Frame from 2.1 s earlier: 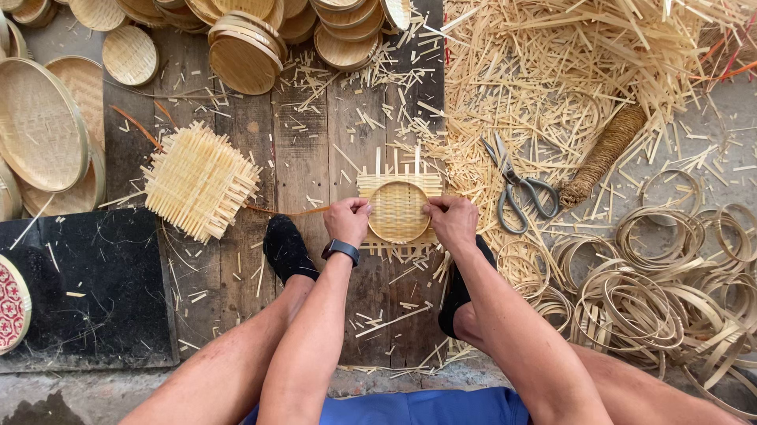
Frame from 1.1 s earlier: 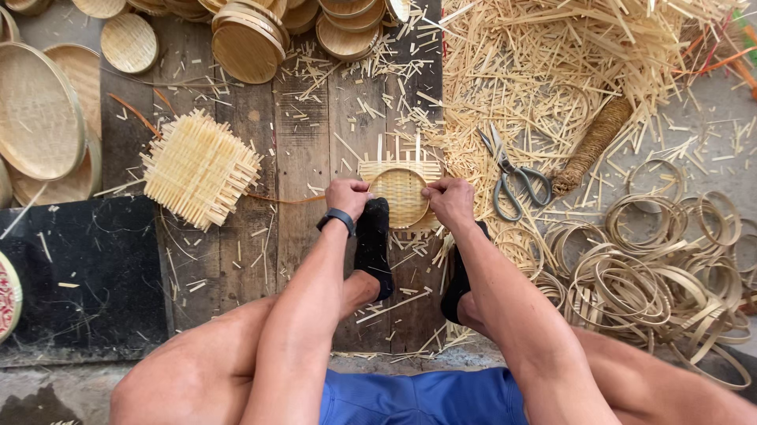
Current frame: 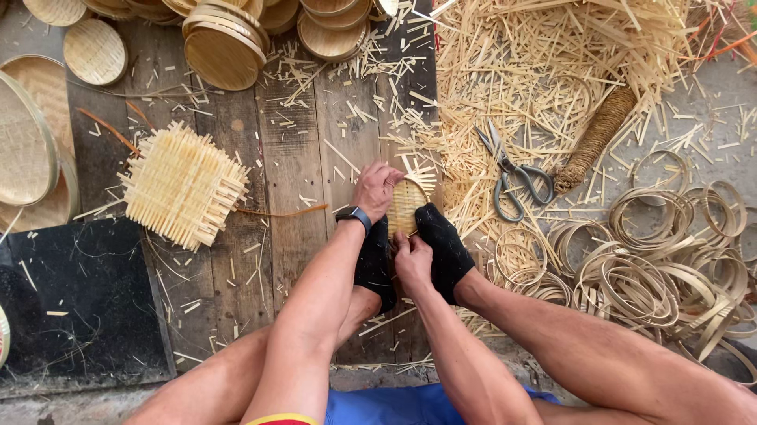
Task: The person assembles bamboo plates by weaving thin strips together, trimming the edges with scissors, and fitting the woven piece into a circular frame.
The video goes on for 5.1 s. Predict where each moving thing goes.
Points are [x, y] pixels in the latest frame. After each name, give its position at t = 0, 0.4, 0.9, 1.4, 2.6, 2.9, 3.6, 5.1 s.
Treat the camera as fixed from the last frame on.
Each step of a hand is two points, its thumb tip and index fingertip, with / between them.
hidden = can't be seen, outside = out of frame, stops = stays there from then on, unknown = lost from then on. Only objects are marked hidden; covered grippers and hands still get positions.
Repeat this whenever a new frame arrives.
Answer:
square woven bamboo mat: [406, 207] [398, 208] [397, 203] [402, 186] [423, 203] [421, 202] [412, 182] [431, 195]
round wooden mold with block handle: hidden hidden hidden [394, 204] [403, 189] [398, 191] [404, 194] [408, 192]
large metal scissors: [510, 171] [510, 171] [510, 171] [510, 171] [455, 193] [455, 187] [459, 191] [461, 184]
left hand: [401, 173]/[399, 175] [395, 176]/[391, 179] [394, 184]/[389, 174] [394, 237]/[401, 235] [407, 205]/[406, 179] [412, 203]/[404, 183] [407, 205]/[400, 182] [421, 208]/[416, 179]
right hand: [399, 231]/[400, 246] [418, 197]/[421, 205] [450, 173]/[453, 176] [515, 208]/[524, 197] [462, 216]/[484, 197] [461, 203]/[484, 187] [483, 197]/[489, 192] [469, 194]/[487, 176]

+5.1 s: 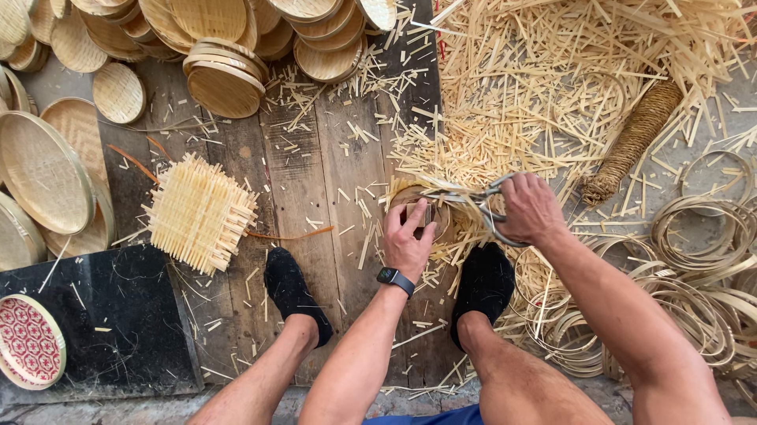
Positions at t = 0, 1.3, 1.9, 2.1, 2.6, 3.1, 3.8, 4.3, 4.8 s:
square woven bamboo mat: [442, 215] hidden hidden hidden hidden hidden hidden [359, 228] hidden
thin bamboo ring: hidden hidden hidden hidden [429, 227] [425, 222] [423, 226] [359, 228] hidden
round wooden mold with block handle: [418, 213] [414, 217] [418, 217] [424, 218] [429, 225] [425, 220] [429, 235] [443, 238] [418, 241]
large metal scissors: [479, 199] [484, 203] [517, 176] stops
left hand: [433, 227]/[425, 199] [415, 237]/[431, 214] [429, 236]/[431, 209] [422, 212]/[396, 189] [410, 211]/[404, 206] [407, 233]/[412, 231] [423, 223]/[422, 214] [341, 197]/[342, 193] [377, 198]/[382, 220]
right hand: [489, 210]/[511, 189] [509, 207]/[523, 203] [519, 198]/[548, 194] [533, 210]/[551, 178] [450, 210]/[453, 212] [452, 228]/[456, 232] [424, 243]/[435, 235] [450, 240]/[452, 232] [438, 241]/[430, 230]

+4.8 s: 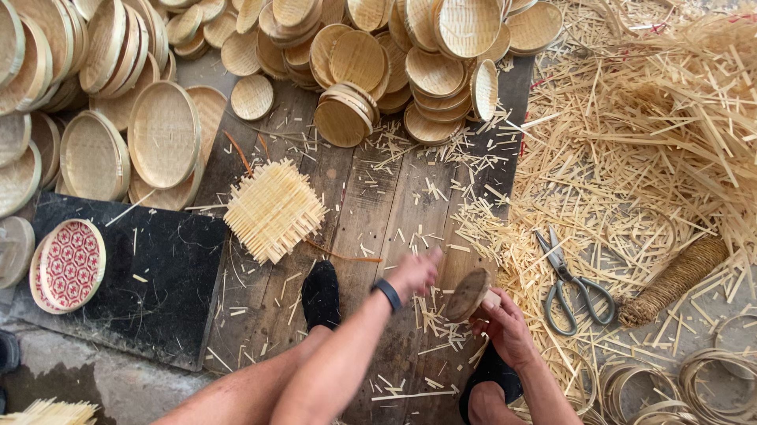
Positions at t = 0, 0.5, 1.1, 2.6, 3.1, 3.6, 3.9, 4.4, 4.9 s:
round wooden mold with block handle: [470, 295] [455, 276] [451, 276] [455, 274] [455, 274] [455, 274] [455, 274] [455, 274] hidden
stack of woven bamboo mats: [274, 210] [274, 210] [273, 203] [327, 181] [327, 190] [334, 189] [335, 190] [362, 197] [362, 197]
square woven bamboo mat: hidden hidden hidden [326, 184] [329, 210] [345, 211] [350, 217] [316, 188] [472, 268]
left hand: [439, 249]/[434, 270] [388, 248]/[379, 233] [284, 215]/[250, 220] [289, 209]/[288, 207] [296, 221]/[288, 222] [309, 214]/[307, 216] [313, 216]/[314, 217] [279, 196]/[274, 193] [430, 261]/[426, 246]
right hand: [487, 302]/[479, 293] [484, 284]/[474, 280] [487, 298]/[477, 300] [491, 299]/[479, 302] [491, 298]/[479, 299] [491, 300]/[479, 301] [490, 300]/[478, 301] [495, 295]/[482, 296] [498, 282]/[497, 275]

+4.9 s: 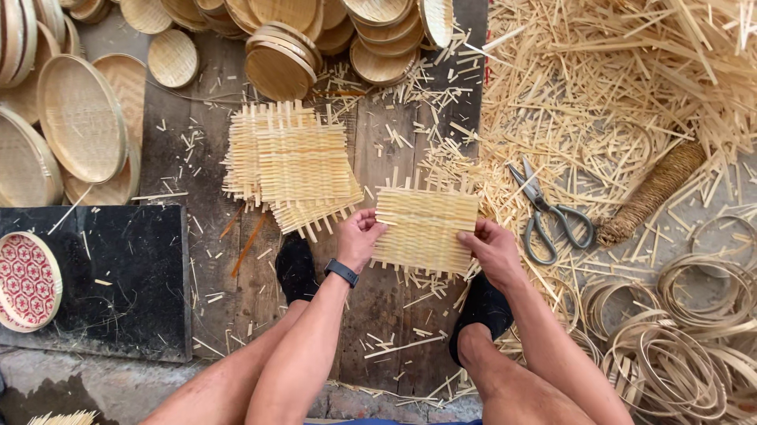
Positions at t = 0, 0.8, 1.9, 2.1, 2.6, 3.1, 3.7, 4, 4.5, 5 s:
thin bamboo ring: hidden hidden [751, 298] outside [535, 295] [501, 348] [460, 310] [410, 235] [430, 234] [437, 231]
left hand: [388, 222]/[381, 207] [397, 232]/[388, 221] [373, 221]/[366, 213] [393, 212]/[384, 205] [491, 229]/[507, 232] [458, 228]/[474, 286] [421, 205]/[448, 239] [371, 176]/[400, 199] [389, 168]/[383, 196] [393, 170]/[391, 198]
right hand: [459, 232]/[457, 225] [454, 233]/[455, 225] [679, 299]/[683, 302] [713, 279]/[713, 285] [535, 365]/[547, 343] [485, 307]/[475, 285] [433, 266]/[429, 237] [460, 221]/[459, 211] [466, 226]/[467, 255] [478, 219]/[478, 256]

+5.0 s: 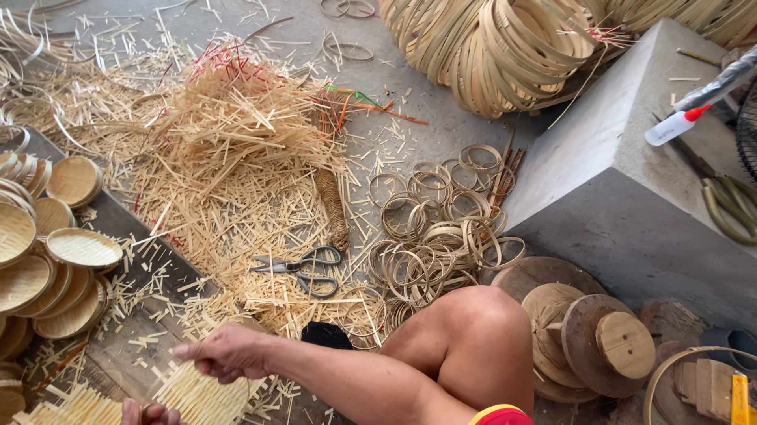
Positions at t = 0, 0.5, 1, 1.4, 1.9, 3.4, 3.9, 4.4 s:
square woven bamboo mat: [203, 394] [203, 394] [203, 394] [203, 394] [203, 394] [203, 394] [238, 355] [233, 358]
thin bamboo ring: [199, 387] [207, 390] [213, 369] [228, 374] [226, 368] [241, 368] [242, 360] [237, 362]
left hand: [137, 389]/[156, 408] [154, 388]/[166, 414] [172, 393]/[168, 390] [204, 396]/[195, 395] [208, 392]/[199, 393] [215, 385]/[208, 389] [217, 337]/[216, 335] [219, 339]/[218, 344]
right hand: [175, 356]/[209, 372] [179, 360]/[215, 366] [228, 336]/[231, 335] [241, 348]/[241, 338] [237, 336]/[239, 336] [257, 339]/[258, 331] [252, 384]/[266, 393] [242, 333]/[254, 328]

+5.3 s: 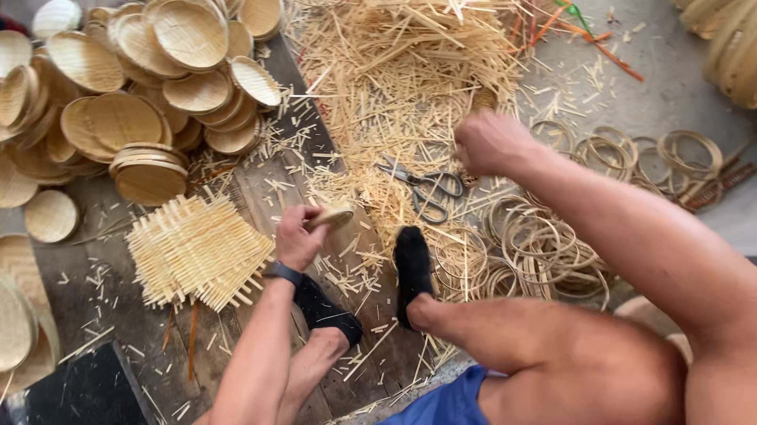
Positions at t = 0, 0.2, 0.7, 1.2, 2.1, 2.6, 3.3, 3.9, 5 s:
round wooden mold with block handle: [329, 220] [324, 244] [326, 234] [329, 229] [338, 220] [339, 222] stops
large metal scissors: [418, 183] [418, 183] [416, 187] [431, 226] [398, 217] [382, 208] [393, 206] [390, 204] [377, 207]
square woven bamboo mat: [330, 215] [301, 235] [310, 223] [324, 213] [334, 202] [340, 203] [357, 220] [365, 224] [368, 230]
left hand: [324, 226]/[316, 218] [319, 264]/[322, 260] [336, 238]/[323, 218] [333, 241]/[334, 217] [349, 226]/[328, 216] [348, 230]/[330, 216] [343, 240]/[333, 213] [349, 236]/[337, 214] [352, 240]/[348, 214]
right hand: [457, 157]/[474, 154] [436, 205]/[444, 198] [425, 211]/[427, 206] [441, 239]/[456, 233] [399, 234]/[416, 213] [391, 219]/[406, 198] [415, 198]/[422, 195] [402, 213]/[416, 189] [391, 216]/[403, 198]

